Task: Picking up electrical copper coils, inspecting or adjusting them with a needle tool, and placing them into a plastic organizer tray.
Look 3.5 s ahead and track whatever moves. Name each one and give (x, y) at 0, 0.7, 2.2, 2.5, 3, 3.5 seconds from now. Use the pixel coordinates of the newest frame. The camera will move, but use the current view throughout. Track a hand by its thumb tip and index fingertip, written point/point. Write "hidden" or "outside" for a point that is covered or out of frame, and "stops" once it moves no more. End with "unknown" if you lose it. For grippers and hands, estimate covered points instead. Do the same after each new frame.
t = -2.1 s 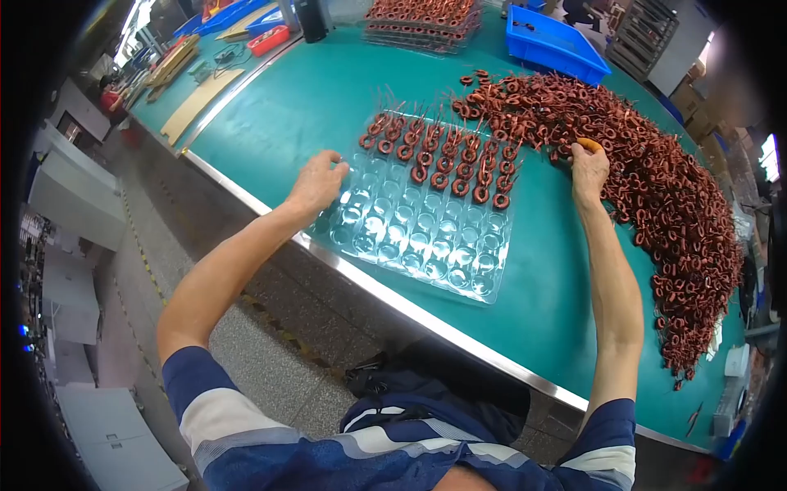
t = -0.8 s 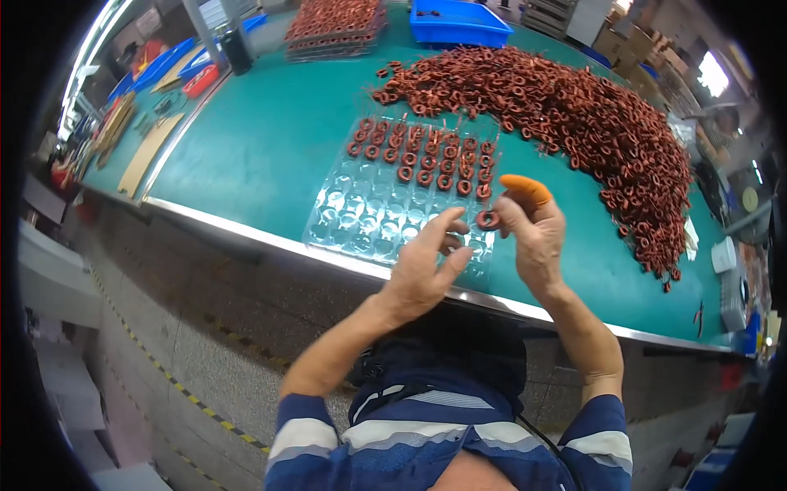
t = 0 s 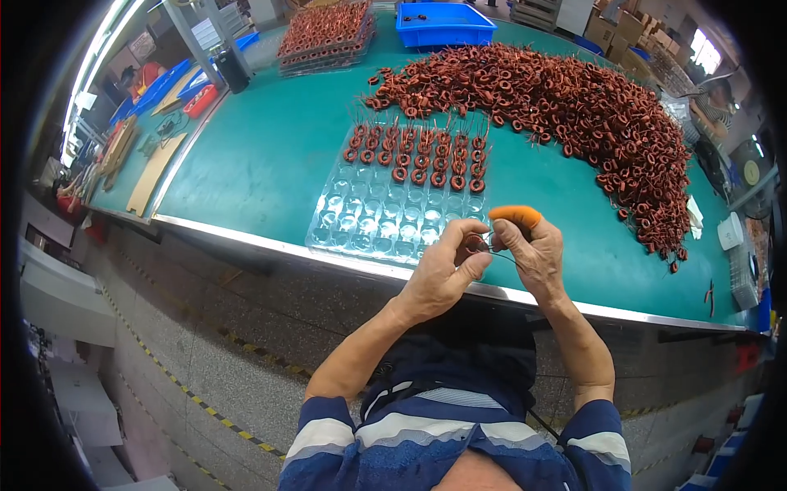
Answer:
copper wire ring coil: (475, 245) (468, 240) (455, 237) (453, 235) (476, 268) (467, 262)
left hand: (485, 256)/(483, 233) (475, 236)/(478, 234) (464, 246)/(466, 226) (462, 241)/(466, 225) (483, 280)/(491, 249) (478, 265)/(484, 252)
right hand: (496, 224)/(491, 214) (504, 236)/(505, 228) (512, 229)/(493, 235) (512, 220)/(497, 212) (506, 230)/(495, 237) (504, 257)/(504, 251)

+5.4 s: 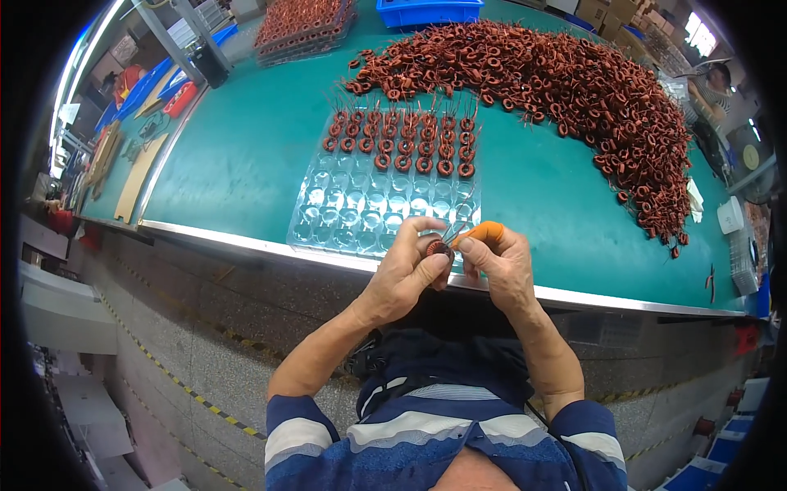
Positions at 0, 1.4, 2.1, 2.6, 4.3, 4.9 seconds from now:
copper wire ring coil: (437, 250) (361, 155) (362, 165) stops
copper wire ring coil: hidden hidden (543, 119) (481, 178) (463, 210) (469, 233)
left hand: (446, 257)/(445, 229) (358, 156)/(359, 150) (358, 162)/(358, 154) (481, 183)/(482, 170) (479, 224)/(484, 199) (477, 228)/(481, 226)
right hand: (463, 241)/(458, 247) (521, 226)/(517, 217) (540, 115)/(545, 107) (482, 204)/(480, 155) (496, 218)/(493, 213) (516, 210)/(502, 210)

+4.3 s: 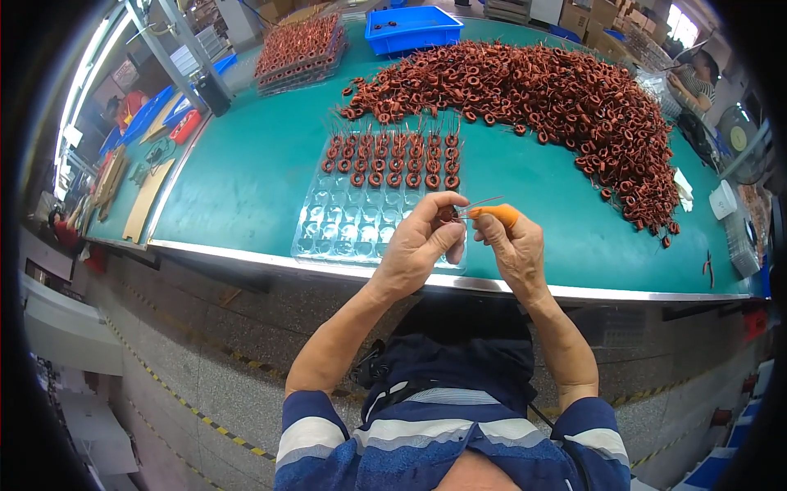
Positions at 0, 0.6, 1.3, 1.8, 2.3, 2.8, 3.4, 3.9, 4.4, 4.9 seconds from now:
copper wire ring coil: (446, 215) (455, 236) (461, 243) (446, 252) (464, 247) (458, 262) (437, 253) (428, 249) (392, 226) (407, 238)
left hand: (460, 225)/(464, 203) (460, 229)/(466, 229) (468, 253)/(467, 233) (461, 255)/(459, 246) (462, 261)/(463, 237) (439, 272)/(445, 260) (440, 256)/(442, 248) (433, 250)/(442, 248) (400, 223)/(403, 222) (418, 234)/(421, 237)
right hand: (478, 219)/(476, 216) (495, 210)/(484, 213) (484, 233)/(477, 233) (492, 228)/(481, 223) (479, 235)/(470, 250) (461, 252)/(458, 263) (460, 251)/(456, 252) (456, 245)/(452, 248) (449, 236)/(454, 214) (437, 235)/(442, 217)

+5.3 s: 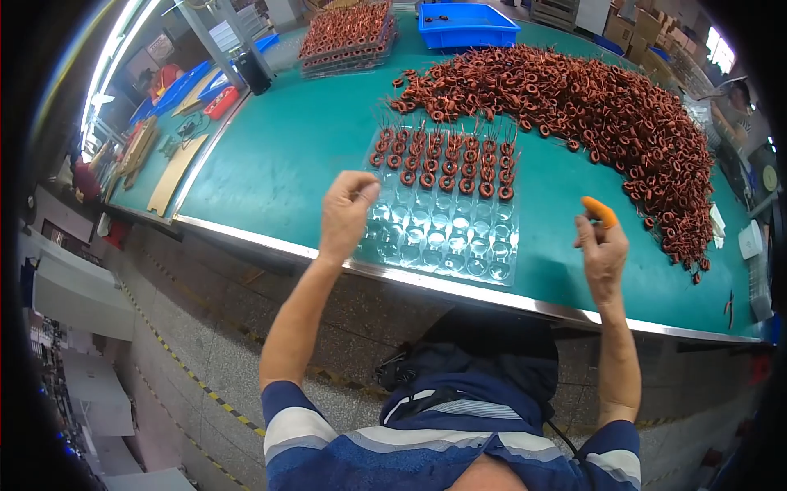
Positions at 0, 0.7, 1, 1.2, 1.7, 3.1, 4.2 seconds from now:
copper wire ring coil: (365, 193) (388, 173) (391, 173) (383, 174) (386, 174) (396, 176) (396, 176)
left hand: (381, 187)/(381, 183) (387, 170)/(385, 166) (390, 170)/(388, 168) (386, 170)/(384, 167) (387, 170)/(385, 168) (520, 224)/(517, 200) (514, 218)/(514, 199)
right hand: (579, 220)/(585, 202) (596, 170)/(600, 158) (566, 155)/(570, 145) (578, 154)/(582, 145) (612, 101)/(611, 92) (527, 197)/(531, 185) (536, 201)/(542, 196)

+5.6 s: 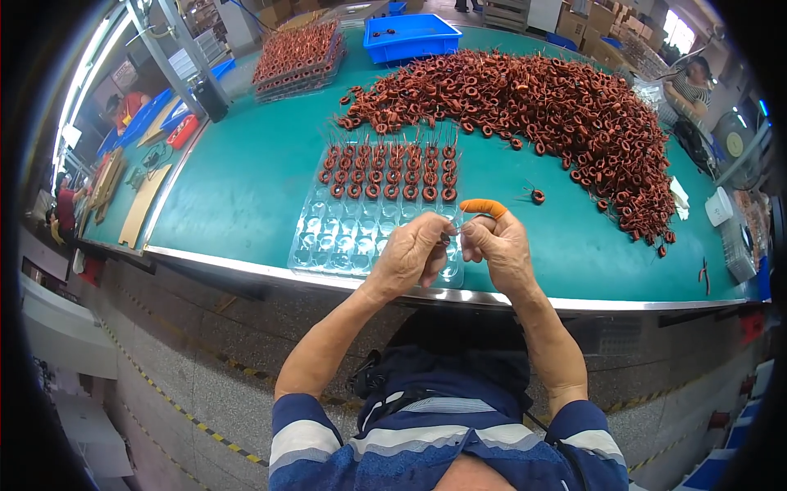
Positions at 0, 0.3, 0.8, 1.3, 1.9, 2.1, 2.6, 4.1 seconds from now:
copper wire ring coil: (443, 234) (448, 240) (447, 248) (452, 254) (441, 248) stops
left hand: (438, 219)/(451, 238) (459, 246)/(459, 238) (459, 255)/(461, 244) (460, 262)/(457, 253) (450, 248)/(454, 253) (450, 246)/(455, 251) (448, 262)/(445, 236) (444, 246)/(452, 230)
right hand: (467, 221)/(462, 207) (465, 226)/(460, 222) (469, 238)/(467, 231) (468, 241)/(465, 232) (471, 225)/(465, 224) (476, 227)/(474, 228) (463, 232)/(460, 243) (461, 234)/(472, 205)

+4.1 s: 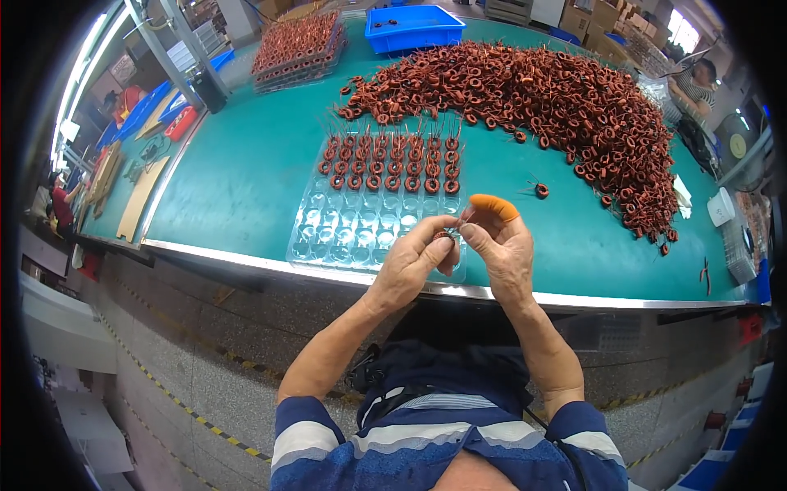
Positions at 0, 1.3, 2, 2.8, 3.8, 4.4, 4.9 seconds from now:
copper wire ring coil: (445, 238) (363, 222) (321, 180) stops
copper wire ring coil: (541, 190) hidden (545, 173) (445, 225) (442, 220) (431, 218) (435, 220)
left hand: (446, 240)/(454, 224) (371, 215)/(374, 211) (320, 177)/(318, 175) (444, 210)/(451, 213) (457, 228)/(456, 210) (448, 216)/(448, 212) (449, 229)/(449, 209)
right hand: (464, 228)/(475, 199) (509, 186)/(518, 163) (538, 174)/(539, 161) (467, 218)/(470, 183) (471, 224)/(479, 217) (471, 208)/(469, 201) (465, 221)/(463, 219)

